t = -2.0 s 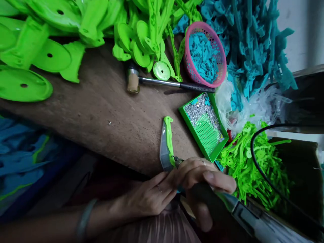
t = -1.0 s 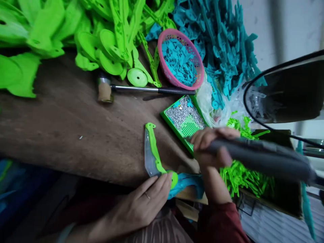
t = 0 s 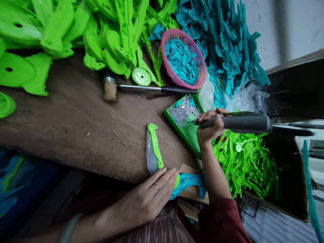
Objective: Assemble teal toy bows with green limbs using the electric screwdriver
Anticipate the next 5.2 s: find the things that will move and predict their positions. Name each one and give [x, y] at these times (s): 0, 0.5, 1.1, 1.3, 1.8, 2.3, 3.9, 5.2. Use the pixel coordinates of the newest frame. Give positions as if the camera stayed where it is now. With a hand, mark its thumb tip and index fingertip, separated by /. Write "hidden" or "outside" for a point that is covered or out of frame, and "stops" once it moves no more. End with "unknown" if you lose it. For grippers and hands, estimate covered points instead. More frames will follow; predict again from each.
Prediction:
grey electric screwdriver: [236, 123] [250, 138] hidden hidden hidden [291, 176] [299, 185] [299, 185]
teal toy bow body with attached green limb: [197, 184] [197, 184] [197, 184] [197, 184] [197, 184] [187, 177] [192, 192] [197, 193]
left hand: [166, 195]/[178, 180] [166, 195]/[177, 181] [168, 195]/[178, 181] [168, 195]/[178, 181] [167, 193]/[178, 180] [193, 201]/[204, 183] [203, 233]/[212, 231] unknown
right hand: [217, 116]/[219, 111] [209, 124]/[202, 123] [166, 120]/[170, 107] [173, 122]/[177, 105] [155, 125]/[155, 110] [254, 155]/[246, 143] [218, 217]/[219, 211] outside

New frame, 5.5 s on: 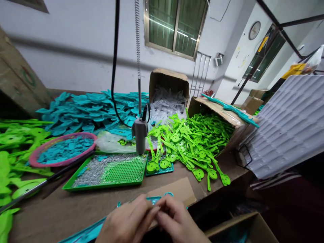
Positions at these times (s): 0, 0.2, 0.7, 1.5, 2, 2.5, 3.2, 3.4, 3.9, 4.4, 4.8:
teal toy bow body with attached green limb: [104, 223] [122, 219] outside stops
green limb half with round hub: [163, 157] [163, 154] [165, 163] [125, 222] [117, 242] outside [124, 221] [124, 223] [118, 219] [112, 217] [101, 231]
left hand: [151, 213]/[152, 214] [163, 159]/[161, 163] [172, 154]/[170, 156] outside outside outside/[118, 238] [120, 211]/[122, 237] [120, 211]/[125, 237] [124, 230]/[124, 237] [106, 227]/[110, 214] [105, 241]/outside
right hand: [156, 216]/[150, 212] [163, 195]/[161, 199] [183, 180]/[180, 182] [139, 202]/[140, 207] [125, 235]/[125, 233] [123, 231]/[124, 234] [122, 229]/[129, 228] [124, 229]/[130, 227] [124, 228]/[129, 231] [135, 218]/[134, 222] [132, 207]/[127, 205]

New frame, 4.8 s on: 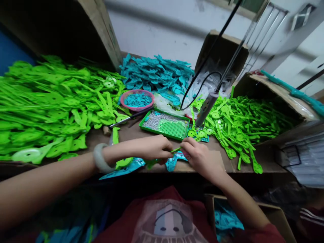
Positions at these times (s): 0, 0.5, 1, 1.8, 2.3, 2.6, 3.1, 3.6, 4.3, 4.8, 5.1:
green limb half with round hub: [165, 155] [165, 150] [172, 150] [178, 155] [176, 162] [175, 159] [183, 152] [184, 155] [187, 159] [188, 161] [189, 157]
left hand: [172, 160]/[165, 165] [170, 149]/[169, 153] [176, 157]/[174, 164] [181, 162]/[183, 165] [182, 155]/[183, 161] [188, 150]/[191, 158] [185, 155]/[186, 162] [183, 164]/[188, 163] [183, 167]/[191, 166] [184, 166]/[191, 166] [182, 164]/[190, 154]
right hand: [184, 150]/[181, 148] [183, 168]/[183, 175] [180, 143]/[175, 139] [186, 146]/[184, 150] [188, 147]/[185, 151] [192, 147]/[187, 150] [190, 151]/[185, 152] [188, 156]/[185, 158] [192, 160]/[187, 160] [191, 158]/[199, 148] [191, 153]/[196, 151]

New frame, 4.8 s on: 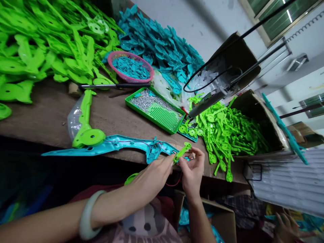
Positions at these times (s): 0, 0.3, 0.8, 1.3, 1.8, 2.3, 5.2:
green limb half with round hub: [175, 160] [177, 156] [178, 157] [179, 154] [179, 155] [244, 151] [183, 158]
left hand: [169, 164]/[175, 165] [168, 161]/[179, 153] [176, 161]/[182, 161] [170, 161]/[180, 155] [169, 163]/[179, 157] [214, 146]/[218, 126] [172, 165]/[168, 171]
right hand: [181, 158]/[191, 149] [183, 153]/[187, 151] [183, 153]/[180, 156] [182, 153]/[182, 152] [183, 153]/[179, 154] [243, 156]/[245, 153] [187, 158]/[185, 161]

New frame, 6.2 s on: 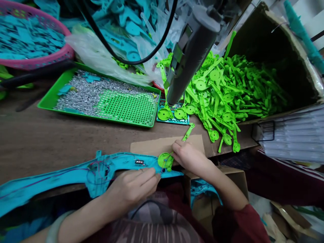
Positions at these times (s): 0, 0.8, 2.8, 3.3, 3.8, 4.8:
teal toy bow body with attached green limb: [85, 173] [85, 173] [84, 177] [80, 170] [77, 164] [75, 165]
green limb half with round hub: [174, 153] [173, 153] [176, 151] [180, 139] [180, 139] [172, 150]
left hand: [156, 177]/[156, 183] [147, 160]/[144, 166] [139, 179]/[154, 172] unknown
right hand: [173, 153]/[173, 153] [173, 153]/[173, 154] [163, 177]/[155, 169] [204, 22]/[204, 27] unknown

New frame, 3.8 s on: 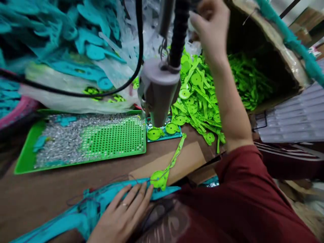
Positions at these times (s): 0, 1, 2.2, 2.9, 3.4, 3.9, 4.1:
green limb half with round hub: [170, 167] [172, 164] stops
clear plastic limb insert: hidden [182, 161] [184, 154] [183, 149] [180, 161] [178, 157] [178, 159]
left hand: [140, 208]/[152, 192] [169, 193]/[165, 177] [166, 192]/[163, 177] [167, 192]/[163, 178] [167, 193]/[164, 178] [165, 191]/[169, 175] [164, 189]/[172, 175]

